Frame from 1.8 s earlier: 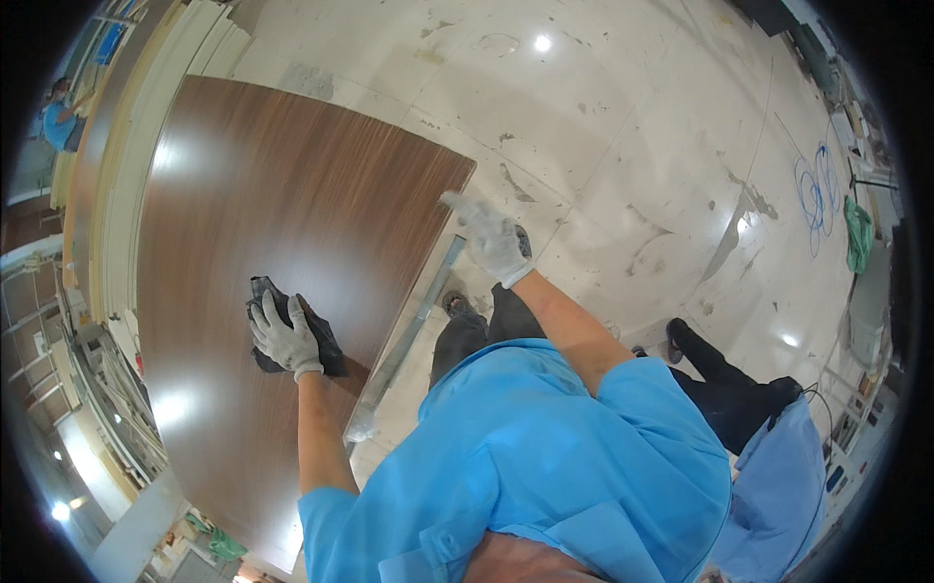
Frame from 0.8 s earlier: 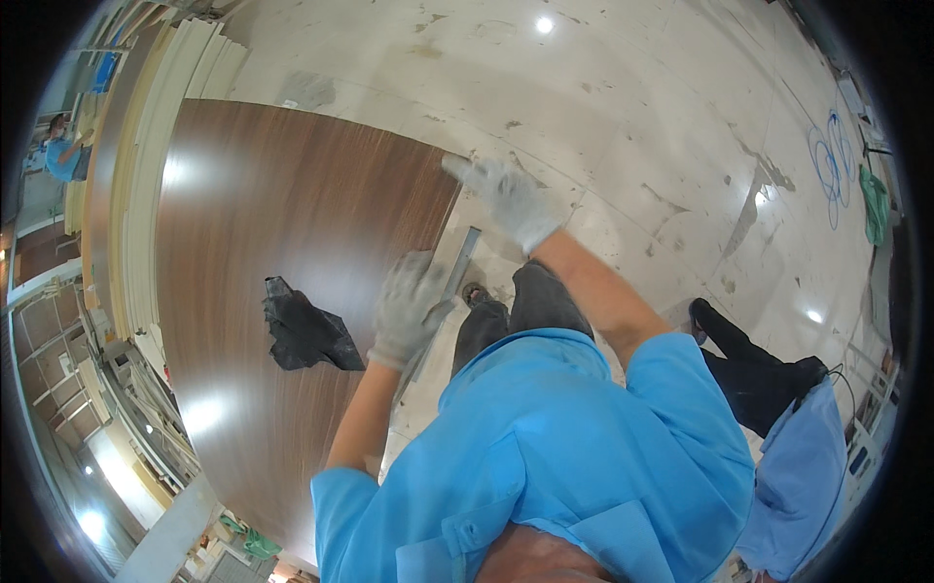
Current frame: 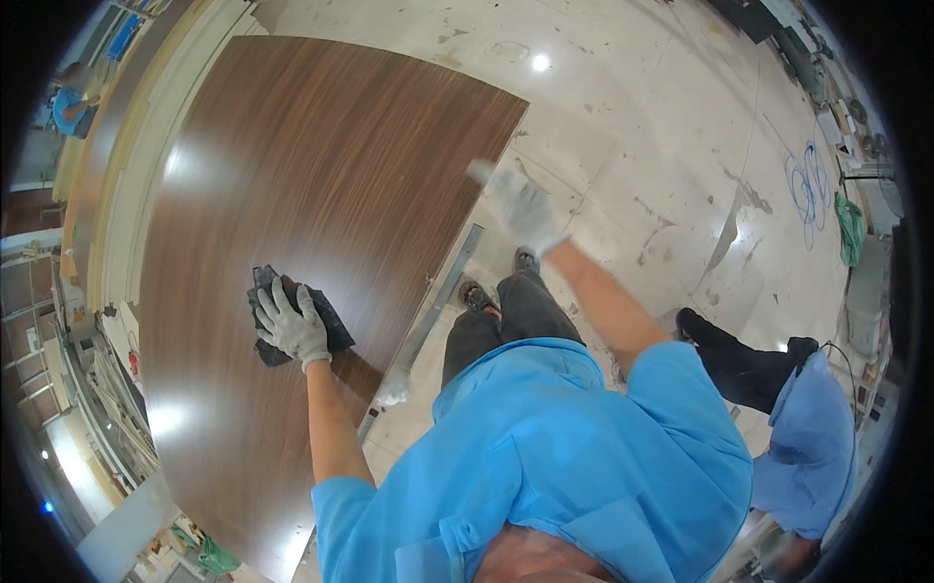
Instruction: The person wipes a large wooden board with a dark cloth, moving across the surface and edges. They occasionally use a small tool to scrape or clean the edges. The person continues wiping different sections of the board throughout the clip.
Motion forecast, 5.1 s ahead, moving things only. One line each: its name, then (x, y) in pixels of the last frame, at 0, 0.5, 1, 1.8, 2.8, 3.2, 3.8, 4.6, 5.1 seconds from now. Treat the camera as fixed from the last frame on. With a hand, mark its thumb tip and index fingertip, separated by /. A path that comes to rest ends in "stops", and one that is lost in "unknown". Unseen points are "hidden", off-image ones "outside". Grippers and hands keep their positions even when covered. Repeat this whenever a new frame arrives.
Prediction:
dark wiping cloth: (296, 316) (293, 322) (296, 326) hidden (275, 380) (274, 380) (274, 381) (365, 367) (275, 426)
small metal scraper blade: (479, 171) (497, 148) (428, 264) (391, 355) (428, 302) (382, 382) (432, 223) (485, 312) (299, 330)
right hand: (496, 199)/(475, 175) (499, 187)/(484, 158) (436, 286)/(417, 262) (413, 356)/(396, 334) (427, 339)/(411, 314) (400, 406)/(389, 393) (433, 244)/(429, 234) (473, 327)/(470, 319) (304, 334)/(310, 329)

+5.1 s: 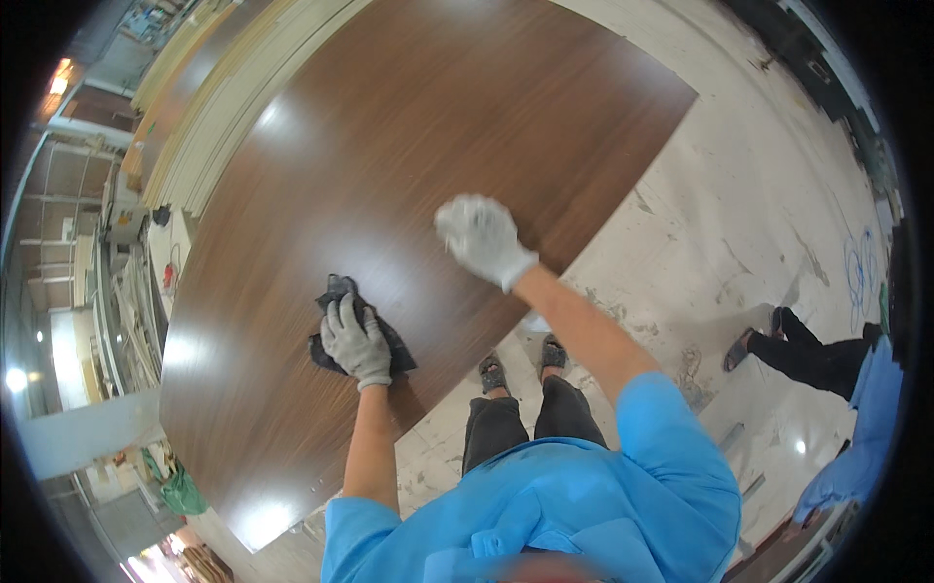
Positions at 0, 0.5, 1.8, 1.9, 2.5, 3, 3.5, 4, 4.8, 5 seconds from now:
small metal scraper blade: (444, 222) (428, 141) (438, 153) (423, 172) (437, 167) (434, 170) (438, 156) (435, 155) (671, 111) (556, 221)
right hand: (450, 226)/(455, 225) (426, 154)/(430, 156) (432, 164)/(434, 160) (428, 178)/(429, 173) (437, 176)/(437, 169) (438, 174)/(438, 169) (432, 171)/(434, 169) (439, 155)/(442, 155) (657, 109)/(657, 113) (583, 215)/(576, 206)

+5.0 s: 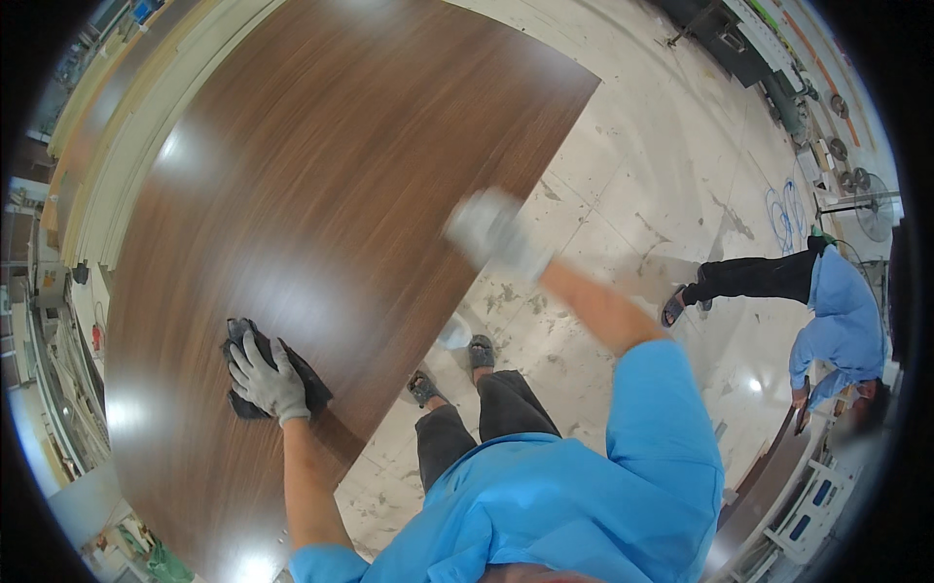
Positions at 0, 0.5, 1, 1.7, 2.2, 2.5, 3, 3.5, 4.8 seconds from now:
dark wiping cloth: (271, 372) (325, 352) (265, 415) (266, 413) (267, 411) (244, 439) (240, 444) (240, 444) (225, 477)
small metal scraper blade: (455, 229) (535, 194) (449, 303) (464, 254) (384, 395) (442, 335) (407, 344) (414, 328) (408, 346)
left hand: (273, 338)/(244, 329) (350, 339)/(331, 313) (262, 384)/(237, 375) (264, 383)/(238, 374) (267, 376)/(240, 367) (246, 405)/(222, 392) (238, 417)/(216, 407) (238, 413)/(216, 403) (222, 450)/(202, 440)
right hand: (483, 219)/(474, 211) (537, 216)/(532, 189) (457, 325)/(447, 308) (448, 295)/(447, 293) (401, 386)/(399, 380) (446, 353)/(442, 333) (420, 364)/(410, 343) (429, 352)/(405, 327) (413, 366)/(400, 346)

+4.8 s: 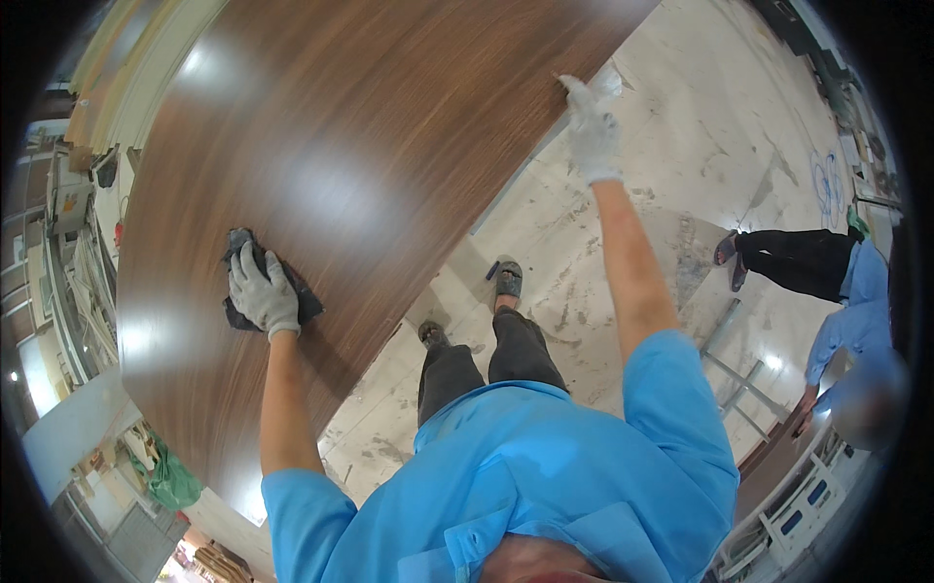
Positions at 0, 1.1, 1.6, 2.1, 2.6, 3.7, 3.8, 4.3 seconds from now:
dark wiping cloth: (267, 284) (244, 354) (244, 356) (291, 407) (384, 290) (267, 378) stops
small metal scraper blade: (566, 83) (371, 339) (480, 198) (372, 428) (513, 340) (423, 367) (433, 372) (458, 363)
left hand: (271, 253)/(245, 242) (259, 316)/(235, 302) (254, 317)/(231, 304) (318, 375)/(304, 354) (418, 287)/(426, 274) (362, 348)/(359, 326) (373, 342)/(373, 320) (376, 327)/(373, 323)
right hand: (567, 109)/(558, 83) (398, 356)/(373, 339) (482, 221)/(471, 196) (376, 438)/(361, 427) (508, 359)/(513, 344) (416, 391)/(416, 375) (431, 385)/(434, 368) (461, 380)/(461, 364)

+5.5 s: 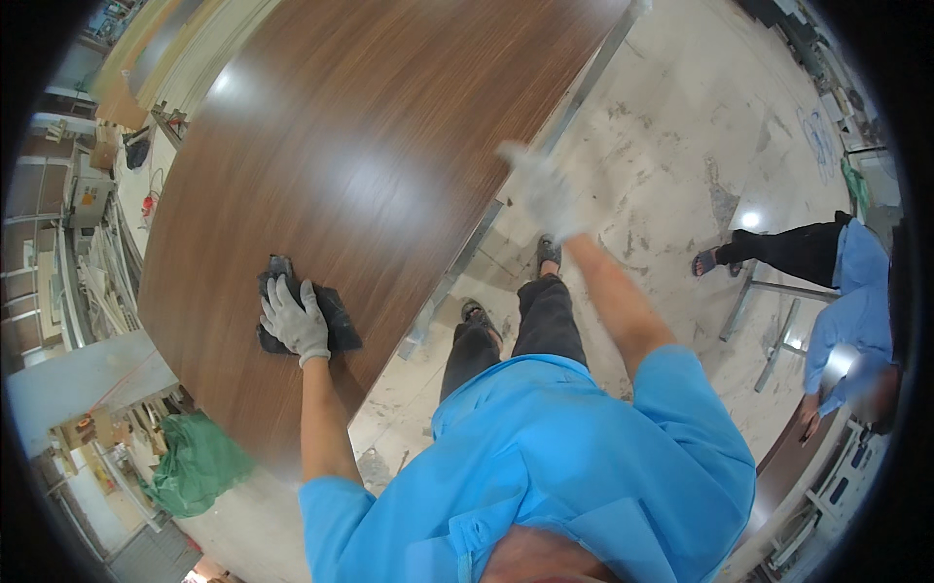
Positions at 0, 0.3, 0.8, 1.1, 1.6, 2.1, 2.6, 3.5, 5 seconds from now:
dark wiping cloth: (302, 312) (304, 309) (305, 309) (306, 306) (260, 398) (260, 400) (259, 393) (256, 411) (257, 402)
small metal scraper blade: (509, 152) (494, 178) (529, 132) (380, 356) (370, 376) (472, 216) (370, 374) (323, 470) (329, 492)
left hand: (304, 284)/(279, 278) (309, 279)/(282, 274) (305, 280)/(280, 275) (310, 280)/(284, 271) (253, 377)/(234, 374) (251, 376)/(231, 374) (256, 375)/(235, 366) (255, 398)/(235, 389) (253, 393)/(234, 383)
right hand: (516, 178)/(499, 158) (506, 195)/(486, 174) (540, 153)/(525, 131) (406, 365)/(381, 353) (383, 388)/(364, 373) (481, 231)/(472, 209) (379, 386)/(364, 371) (345, 471)/(315, 465) (343, 494)/(326, 492)

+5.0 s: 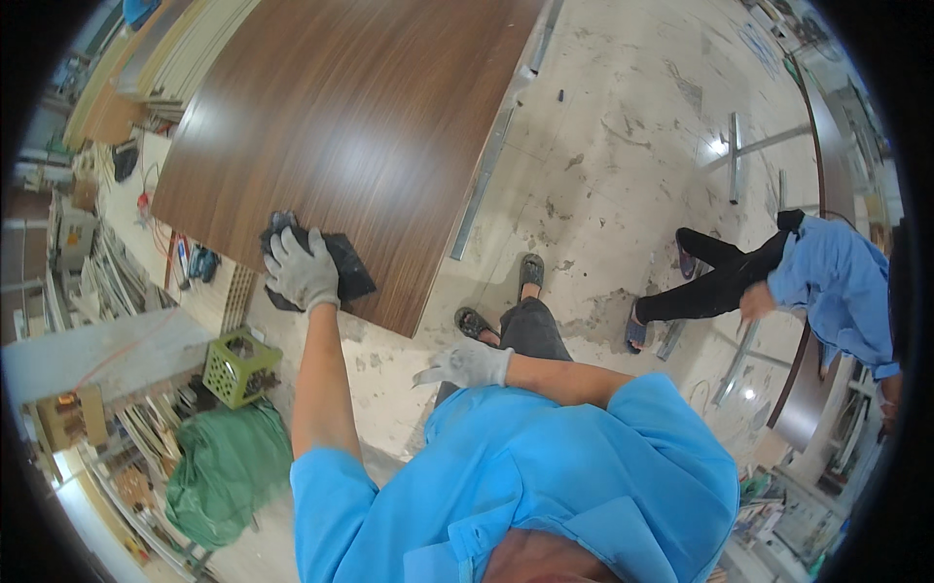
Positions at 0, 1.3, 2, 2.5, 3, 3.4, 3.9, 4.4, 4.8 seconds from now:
dark wiping cloth: (312, 264) (433, 56) (348, 104) stops
small metal scraper blade: (425, 377) (632, 128) (565, 90) (565, 146) (534, 156) (505, 164) (508, 178) (551, 193) (547, 194)
left hand: (314, 230)/(286, 229) (458, 37)/(453, 26) (540, 87)/(522, 79) (565, 136)/(552, 147) (515, 148)/(507, 156) (480, 155)/(473, 170) (495, 171)/(482, 179) (536, 182)/(520, 188) (532, 185)/(519, 187)
right hand: (447, 373)/(421, 380) (634, 130)/(628, 129) (575, 97)/(563, 93) (573, 151)/(569, 146) (652, 272)/(652, 267) (673, 208)/(668, 210) (675, 233)/(663, 233) (659, 217)/(668, 187) (657, 230)/(662, 201)

